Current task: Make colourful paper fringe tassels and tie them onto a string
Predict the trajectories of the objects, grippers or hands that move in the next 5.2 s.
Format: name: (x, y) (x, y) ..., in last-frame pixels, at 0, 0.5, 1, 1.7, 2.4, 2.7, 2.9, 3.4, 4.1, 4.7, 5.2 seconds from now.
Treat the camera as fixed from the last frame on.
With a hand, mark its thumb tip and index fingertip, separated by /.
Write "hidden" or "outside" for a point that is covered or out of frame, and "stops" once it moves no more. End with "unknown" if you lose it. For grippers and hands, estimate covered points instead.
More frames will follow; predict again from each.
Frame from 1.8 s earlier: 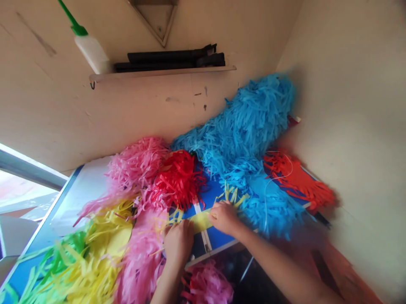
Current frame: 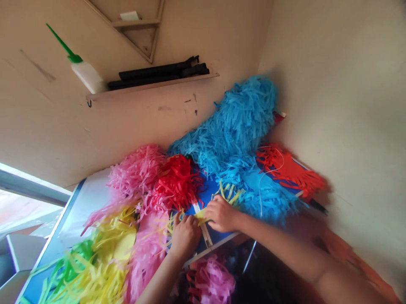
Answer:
left hand: (196, 222)/(198, 225) (188, 222)/(188, 227) (188, 218)/(185, 227) (194, 219)/(194, 221) (190, 227)/(192, 229) (190, 225)/(190, 229) (190, 224)/(190, 228) (194, 227)/(200, 226) (194, 227)/(199, 225) (190, 222)/(190, 226) (196, 224)/(203, 220)
right hand: (207, 220)/(205, 217) (207, 214)/(210, 213) (206, 210)/(211, 211) (204, 209)/(205, 210) (213, 215)/(216, 214) (213, 213)/(217, 212) (213, 211)/(217, 212) (208, 217)/(211, 218) (210, 213)/(211, 214) (213, 208)/(214, 211) (203, 215)/(206, 217)

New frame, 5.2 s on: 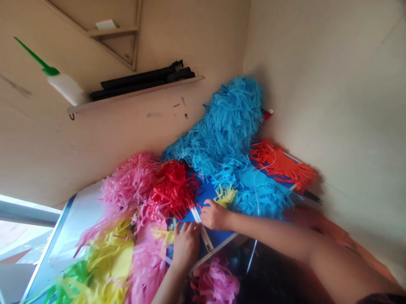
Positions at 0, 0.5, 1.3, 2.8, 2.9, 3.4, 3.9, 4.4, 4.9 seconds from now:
yellow paper fringe tassel: (200, 224) (196, 229) (204, 258) (200, 266) (202, 266) (211, 264) (214, 269) (214, 275) (213, 274)
left hand: (196, 230)/(203, 225) (191, 231)/(194, 229) (197, 243)/(198, 246) (190, 234)/(195, 236) (190, 235)/(194, 235) (203, 237)/(206, 237) (208, 240)/(211, 239) (210, 244)/(213, 245) (207, 247)/(210, 247)
right hand: (202, 220)/(206, 222) (197, 226)/(199, 231) (199, 239)/(200, 236) (219, 182)/(216, 183) (219, 182)/(216, 182) (206, 232)/(208, 230) (210, 235)/(213, 234) (212, 240)/(215, 242) (211, 243)/(214, 246)

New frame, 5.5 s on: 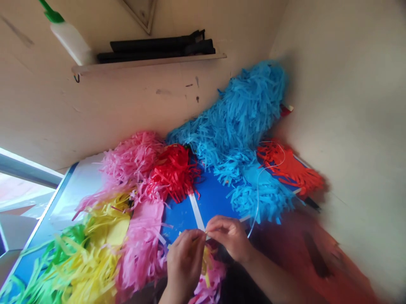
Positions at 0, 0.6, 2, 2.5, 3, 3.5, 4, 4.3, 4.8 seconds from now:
yellow paper fringe tassel: (206, 262) (207, 261) (208, 265) (213, 262) (210, 264) (211, 265) (213, 266) (214, 265) (211, 262)
left hand: (203, 237)/(205, 239) (205, 236)/(206, 239) (207, 244)/(207, 248) (207, 249)/(210, 248) (208, 248)/(209, 247) (209, 248)/(211, 254) (211, 250)/(213, 254) (211, 250)/(212, 247) (209, 246)/(211, 247)
right hand: (206, 233)/(206, 235) (210, 232)/(209, 231) (211, 239)/(211, 241) (216, 240)/(214, 245) (216, 241)/(215, 244) (214, 244)/(215, 246) (217, 245)/(216, 243) (215, 243)/(215, 241) (215, 241)/(215, 247)

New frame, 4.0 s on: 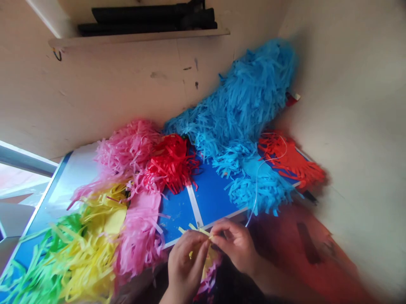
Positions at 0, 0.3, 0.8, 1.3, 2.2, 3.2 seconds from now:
yellow paper fringe tassel: (208, 258) (209, 257) (206, 253) (204, 260) (209, 248) (216, 246)
left hand: (206, 242)/(209, 246) (207, 241)/(208, 239) (204, 238)/(207, 239) (209, 242)/(208, 244) (205, 235)/(208, 234) (212, 235)/(215, 234)
right hand: (212, 237)/(212, 235) (211, 235)/(211, 233) (211, 233)/(210, 239) (216, 239)/(213, 244) (212, 230)/(206, 233) (221, 228)/(216, 231)

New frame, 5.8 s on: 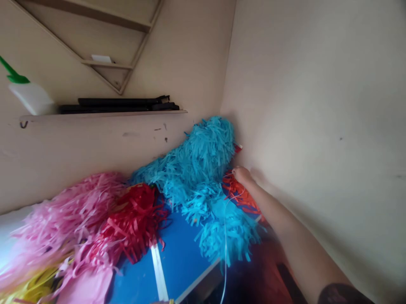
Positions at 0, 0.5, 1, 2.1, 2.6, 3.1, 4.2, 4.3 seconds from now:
white string: (225, 232) (225, 232) (224, 233) (201, 237) (202, 234) stops
right hand: (231, 175)/(233, 173) (227, 174)/(229, 172) (204, 260)/(206, 273) outside outside outside outside outside

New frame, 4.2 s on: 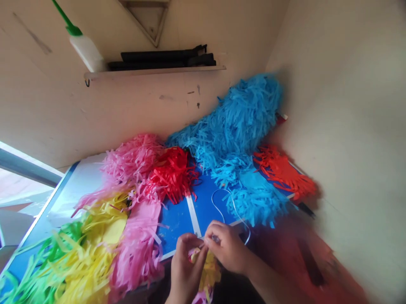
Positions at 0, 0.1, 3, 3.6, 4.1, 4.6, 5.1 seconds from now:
left hand: (209, 243)/(196, 239) (209, 243)/(194, 237) (64, 270)/(59, 275) (55, 284)/(56, 273) (43, 272)/(51, 257) (69, 264)/(68, 265) (68, 263)/(74, 262)

